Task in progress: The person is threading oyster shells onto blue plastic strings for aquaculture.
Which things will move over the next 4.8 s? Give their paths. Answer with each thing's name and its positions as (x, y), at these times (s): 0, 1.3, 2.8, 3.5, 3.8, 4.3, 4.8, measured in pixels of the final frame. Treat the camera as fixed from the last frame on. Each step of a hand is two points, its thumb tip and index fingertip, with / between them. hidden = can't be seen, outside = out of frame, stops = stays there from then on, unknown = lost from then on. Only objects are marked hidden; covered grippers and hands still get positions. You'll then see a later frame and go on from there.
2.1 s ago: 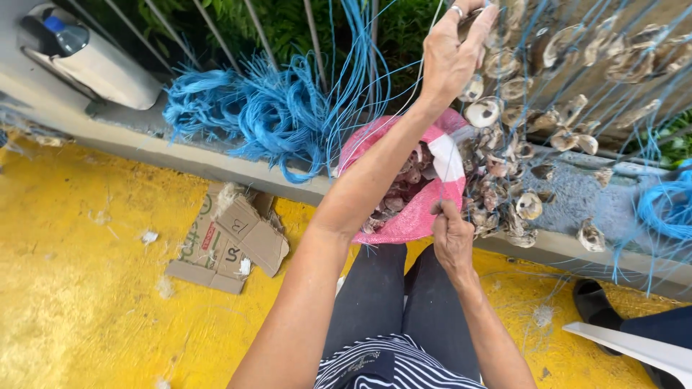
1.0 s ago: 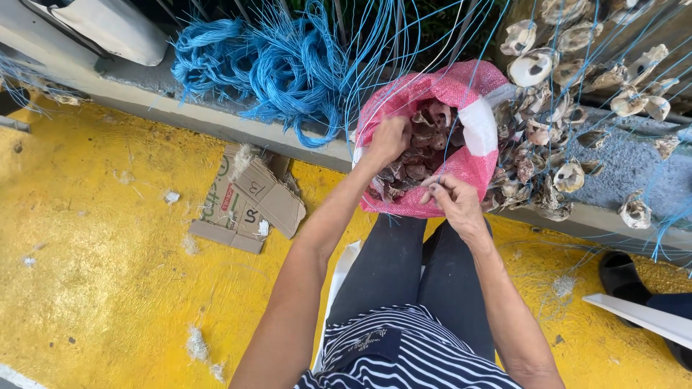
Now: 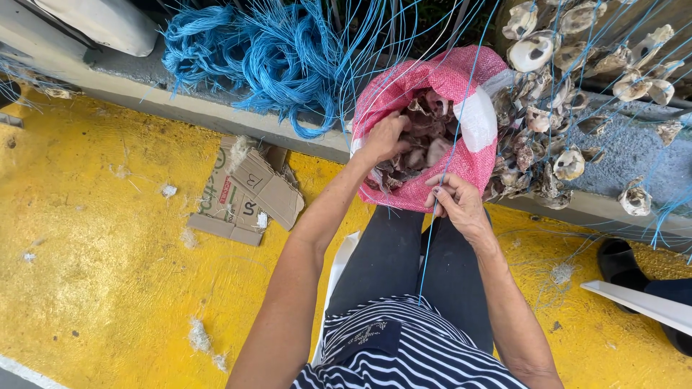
blue plastic string: (453, 146) (499, 172) (544, 181) (536, 183) (523, 177) (525, 180) (517, 179)
left hand: (406, 146)/(407, 126) (411, 145)/(418, 126) (424, 138)/(423, 138) (422, 121)/(421, 116) (414, 154)/(417, 145) (411, 145)/(408, 132) (384, 138)/(385, 123)
right hand: (436, 189)/(428, 184) (481, 179)/(478, 171) (521, 185)/(520, 180) (514, 189)/(511, 185) (500, 188)/(496, 184) (503, 189)/(498, 185) (497, 187)/(493, 183)

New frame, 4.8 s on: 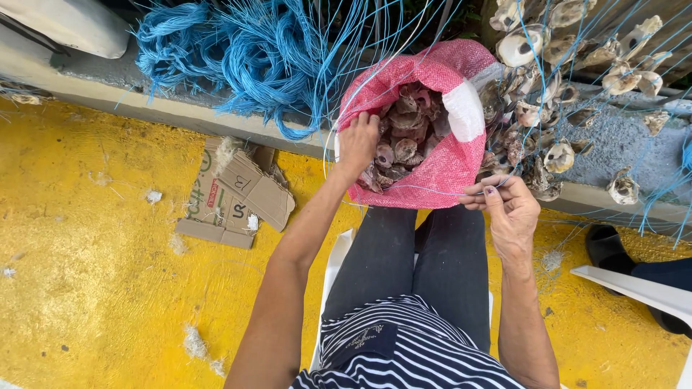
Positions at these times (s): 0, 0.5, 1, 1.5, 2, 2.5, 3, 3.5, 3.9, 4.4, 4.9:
blue plastic string: (508, 176) (515, 178) (543, 177) (567, 183) (563, 188) (554, 187) (552, 189) (570, 194) (589, 199) (581, 186) (550, 172)
white and grey oyster shell: hidden hidden (407, 143) (412, 134) (416, 133) (419, 135) (427, 147) (445, 158) (440, 157) (442, 158) (445, 160)
left hand: (373, 134)/(374, 119) (411, 157)/(417, 152) (406, 149)/(405, 131) (407, 146)/(406, 121) (411, 145)/(408, 120) (413, 145)/(412, 125) (420, 144)/(428, 132) (434, 160)/(449, 132) (431, 155)/(431, 130) (433, 155)/(431, 137) (435, 156)/(438, 145)
right hand: (488, 185)/(484, 181) (493, 188)/(490, 183) (521, 177)/(518, 173) (537, 180)/(536, 176) (534, 185)/(533, 181) (525, 187)/(524, 183) (513, 192)/(514, 187) (488, 184)/(483, 172) (503, 183)/(501, 173) (489, 175)/(490, 164) (455, 186)/(454, 176)

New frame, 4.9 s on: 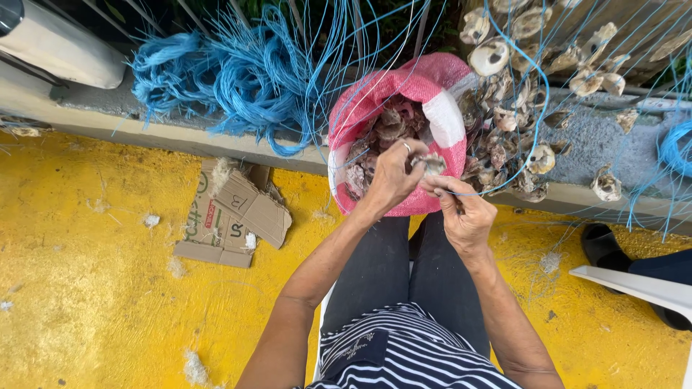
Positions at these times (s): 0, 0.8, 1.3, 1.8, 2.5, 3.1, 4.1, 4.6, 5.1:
blue plastic string: (524, 168) (453, 130) (436, 121) (446, 63) (442, 65) (495, 35) (465, 52) (486, 57) (477, 103)
white and grey oyster shell: (430, 165) (418, 190) (404, 164) (436, 117) (438, 118) (437, 109) (457, 105) (460, 94) (455, 84)
left hand: (420, 162)/(422, 151) (406, 178)/(414, 177) (394, 147)/(411, 148) (436, 89)/(448, 98) (435, 98)/(443, 98) (431, 83)/(434, 82) (447, 81)/(455, 66) (461, 80)/(452, 61) (451, 79)/(452, 63)
right hand: (439, 187)/(437, 177) (421, 181)/(418, 163) (430, 170)/(424, 165) (429, 174)/(430, 176) (437, 128)/(417, 128) (487, 38)/(493, 8) (462, 67)/(466, 53) (493, 71)/(491, 69) (480, 153)/(473, 149)

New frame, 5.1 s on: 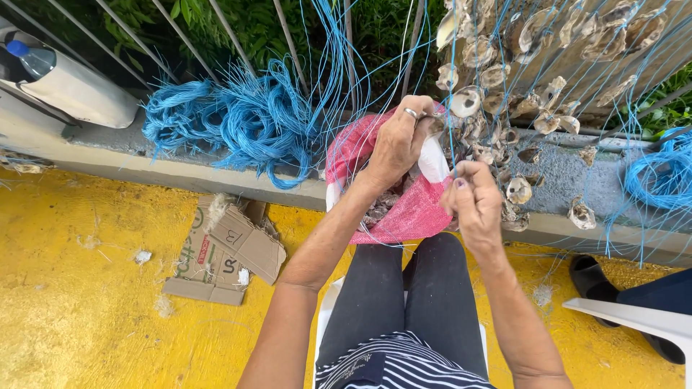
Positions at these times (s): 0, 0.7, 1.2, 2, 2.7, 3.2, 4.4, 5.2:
blue plastic string: (451, 140) (427, 155) (424, 158) (417, 178) (437, 180) (432, 182) (431, 183) (430, 190)
white and grey oyster shell: (432, 125) (439, 134) (434, 135) (420, 104) stops
left hand: (429, 121)/(429, 108) (427, 128)/(440, 117) (434, 127)/(437, 114) (392, 170)/(392, 167) (384, 200)/(387, 194) (387, 201)/(388, 191) (381, 183)/(378, 179) (390, 209)/(399, 198)
right hand: (456, 182)/(450, 179) (420, 209)/(410, 206) (411, 216)/(402, 213) (416, 220)/(408, 218) (436, 217)/(428, 211) (433, 221)/(424, 218) (433, 222)/(424, 219) (429, 228)/(421, 225)

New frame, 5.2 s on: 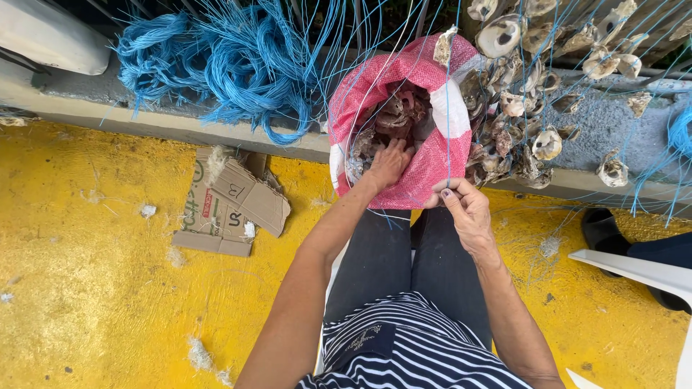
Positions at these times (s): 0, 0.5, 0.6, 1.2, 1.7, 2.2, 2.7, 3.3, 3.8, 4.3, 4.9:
small whitish oyster shell: hidden hidden (401, 145) (388, 135) hidden hidden hidden hidden hidden hidden hidden
left hand: (401, 162)/(410, 149) (404, 159)/(401, 144) (404, 155)/(395, 137) (383, 127)/(405, 119) (387, 154)/(394, 148) (404, 147)/(406, 144) (391, 125)/(407, 113) (398, 81)/(395, 80) (379, 84)/(381, 79) (383, 109)/(387, 95) (404, 125)/(398, 114)

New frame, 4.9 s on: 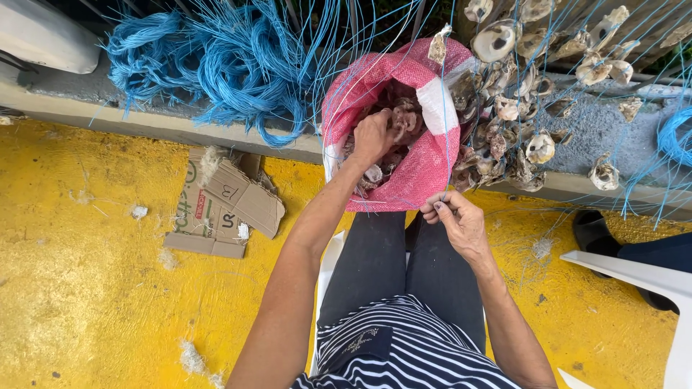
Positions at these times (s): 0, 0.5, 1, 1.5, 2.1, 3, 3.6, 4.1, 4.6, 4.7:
blue plastic string: (448, 157) (449, 157) (452, 157) (458, 160) (465, 154) (456, 151) (453, 152) (452, 151) (458, 148) (457, 148)
left hand: (395, 128)/(390, 116) (397, 98)/(386, 85) (392, 134)/(399, 112) (390, 143)/(391, 114) (384, 176)/(395, 164) (400, 134)/(384, 124) (405, 133)/(388, 122) (409, 132)/(391, 122) (406, 143)/(398, 129) (403, 148)/(397, 129)
right hand: (437, 203)/(429, 200) (439, 203)/(431, 200) (435, 200)/(427, 197) (439, 196)/(430, 192) (442, 185)/(435, 181) (440, 191)/(432, 186) stops

